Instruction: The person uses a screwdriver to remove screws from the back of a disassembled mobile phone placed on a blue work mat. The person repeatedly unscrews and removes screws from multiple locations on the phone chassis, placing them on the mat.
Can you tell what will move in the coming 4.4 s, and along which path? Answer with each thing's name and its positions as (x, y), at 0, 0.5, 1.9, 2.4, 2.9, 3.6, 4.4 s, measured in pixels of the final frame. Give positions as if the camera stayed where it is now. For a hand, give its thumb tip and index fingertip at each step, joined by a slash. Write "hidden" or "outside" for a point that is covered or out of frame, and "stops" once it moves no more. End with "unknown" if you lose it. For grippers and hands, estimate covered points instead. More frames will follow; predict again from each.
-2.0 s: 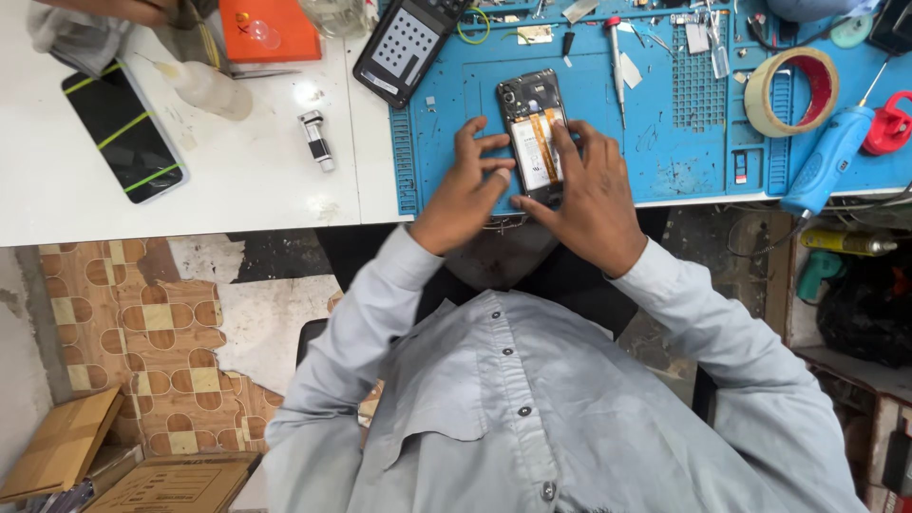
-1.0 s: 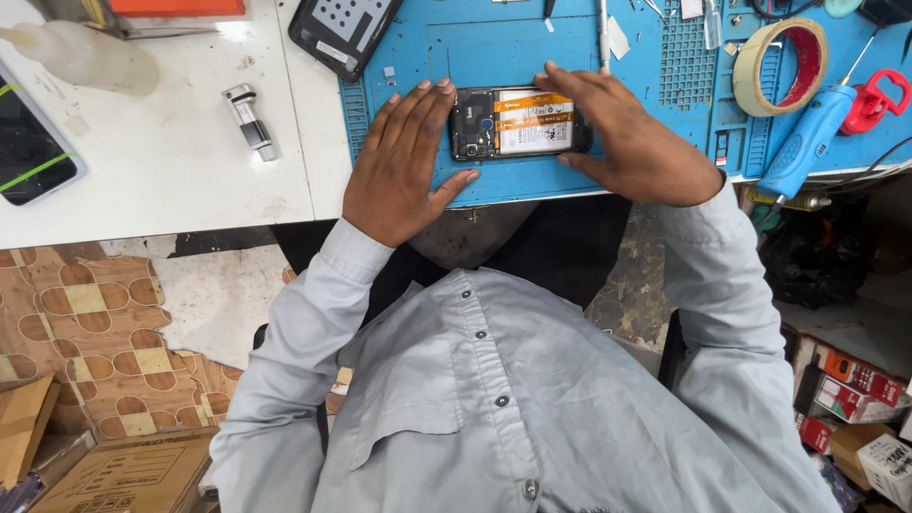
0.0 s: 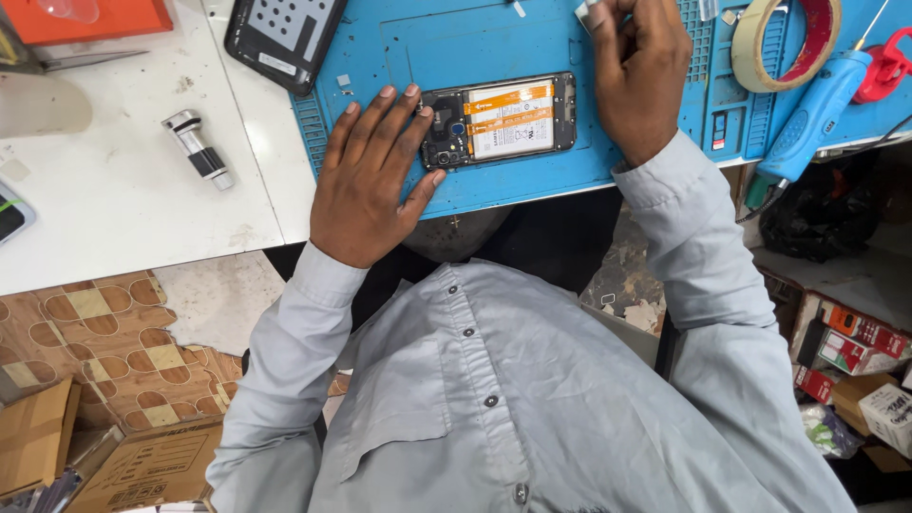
silver screwdriver with red cap: (587, 11) hidden (647, 177) (596, 152) (542, 126) (452, 168) (432, 179)
left hand: (440, 174)/(423, 112) (441, 178)/(424, 116) (452, 320)/(452, 273) (438, 304)/(430, 270) (462, 196)/(438, 117) (464, 192)/(436, 111) (451, 177)/(432, 106)
right hand: (609, 10)/(609, 24) outside/(638, 26) (624, 93)/(631, 84) (603, 60)/(602, 72) (519, 55)/outside (466, 87)/(500, 55) (454, 88)/(465, 59)

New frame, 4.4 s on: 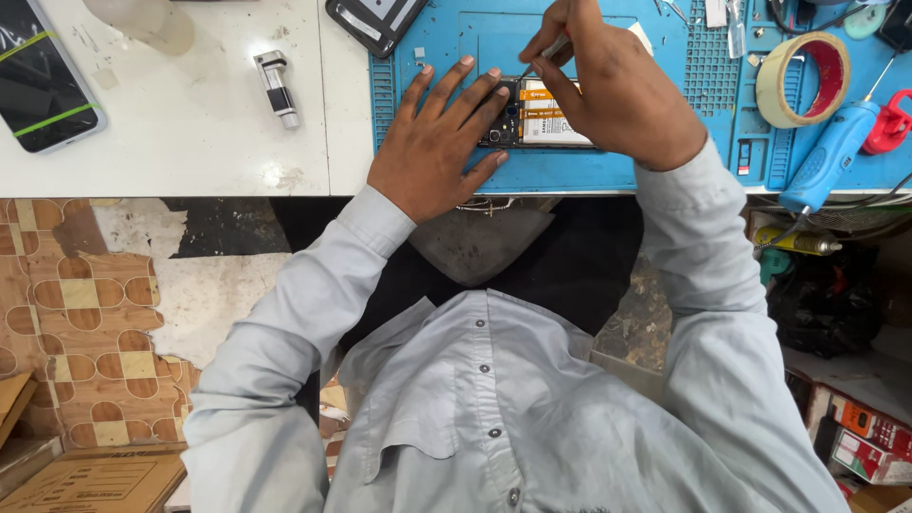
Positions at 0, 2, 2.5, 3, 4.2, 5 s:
silver screwdriver with red cap: (549, 51) hidden hidden hidden (521, 70) (505, 84)
left hand: (505, 159)/(501, 89) (505, 158)/(500, 87) (499, 145)/(483, 79) (475, 123)/(479, 89) (478, 133)/(497, 107) (480, 129)/(500, 108)

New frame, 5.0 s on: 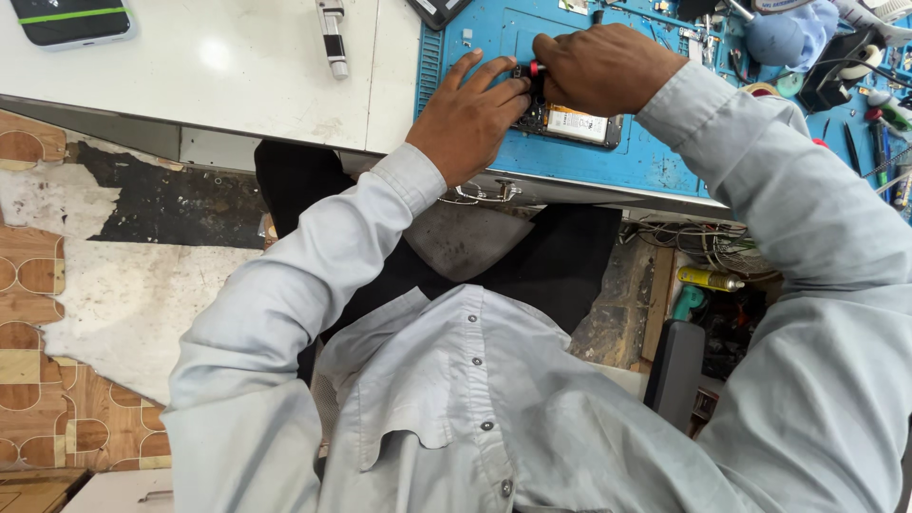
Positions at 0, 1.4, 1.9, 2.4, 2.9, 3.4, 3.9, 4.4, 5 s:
silver screwdriver with red cap: (537, 71) (647, 35) (605, 45) (603, 47) (603, 50) (592, 55) (598, 52) (621, 30) (563, 66)
left hand: (505, 111)/(524, 96) (467, 91)/(489, 45) (507, 120)/(502, 65) unknown
right hand: (526, 81)/(554, 58) (622, 42)/outside (578, 60)/outside (579, 62)/(619, 3) (577, 65)/(619, 7) (574, 69)/(604, 36) (579, 68)/(606, 35) (600, 41)/outside (547, 69)/(556, 64)

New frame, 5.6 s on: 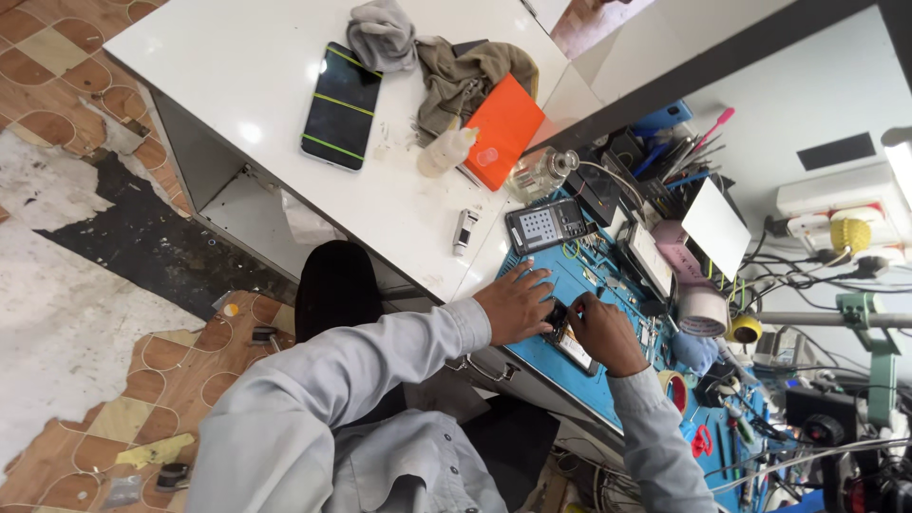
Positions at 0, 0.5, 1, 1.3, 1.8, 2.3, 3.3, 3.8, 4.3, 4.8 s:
silver screwdriver with red cap: (579, 315) (577, 309) (580, 310) (568, 307) (582, 283) (620, 306) (585, 308) (586, 309) (570, 314) (570, 306)
left hand: (549, 331)/(547, 303) (550, 332)/(543, 306) (551, 342)/(551, 312) (547, 296)/(552, 277) (514, 280)/(529, 275) (503, 289)/(530, 272) (518, 328)/(537, 320) (517, 331)/(538, 320) (514, 326)/(537, 320) (512, 326)/(535, 320)
right hand: (570, 309)/(579, 310) (567, 313)/(574, 307) (567, 312)/(574, 309) (556, 305)/(562, 302) (576, 285)/(574, 275) (611, 301)/(636, 288) (569, 310)/(595, 291) (570, 312)/(595, 292) (565, 316)/(578, 307) (569, 305)/(585, 299)

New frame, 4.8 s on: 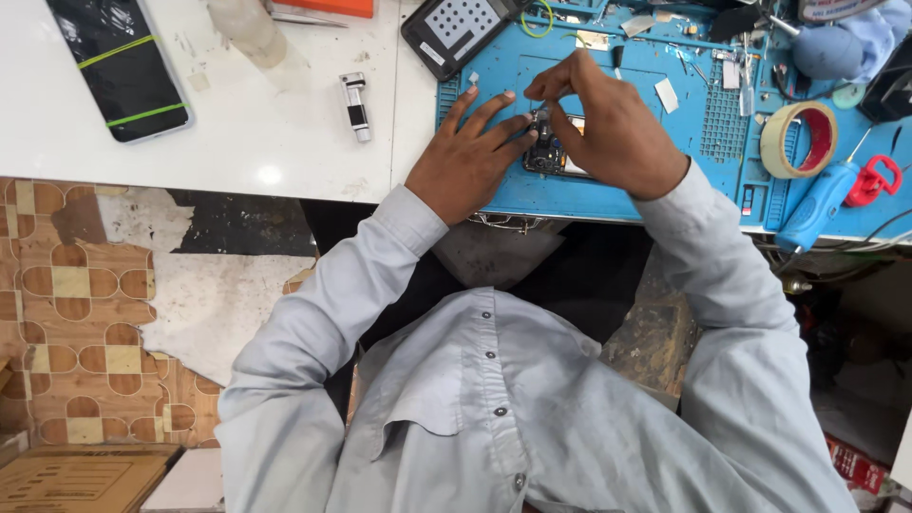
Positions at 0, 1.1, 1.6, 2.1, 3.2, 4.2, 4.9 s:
silver screwdriver with red cap: (549, 103) (572, 87) (582, 81) (551, 104) (543, 78) (480, 136) (628, 49)
left hand: (504, 158)/(531, 135) (502, 155)/(532, 132) (503, 130)/(509, 111) (505, 125)/(500, 107) (491, 87)/(487, 71) (458, 90)/(466, 83) (473, 118)/(481, 84)
right hand: (549, 101)/(565, 81) (555, 103)/(578, 72) (569, 89)/(589, 53) (543, 111)/(550, 94) (529, 104)/(542, 74) (479, 140)/(488, 127) (614, 41)/(631, 11)

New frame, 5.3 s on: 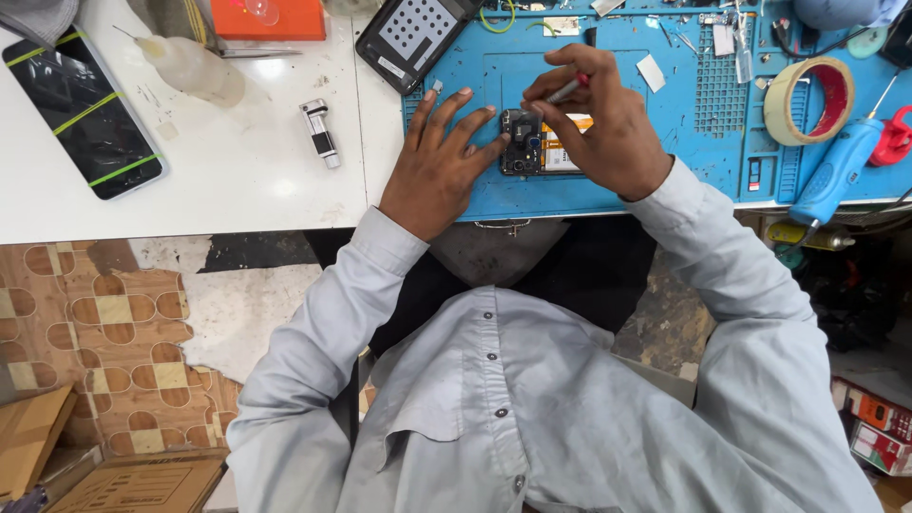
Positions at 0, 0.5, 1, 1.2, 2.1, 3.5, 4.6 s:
silver screwdriver with red cap: (561, 91) (512, 126) (541, 104) (527, 117) (527, 118) (541, 112) (544, 109)
right hand: (542, 106)/(561, 56) (524, 134)/(528, 109) (525, 125)/(543, 95) (519, 129)/(539, 107) (517, 119)/(528, 95) (522, 129)/(534, 93) (531, 124)/(533, 79)

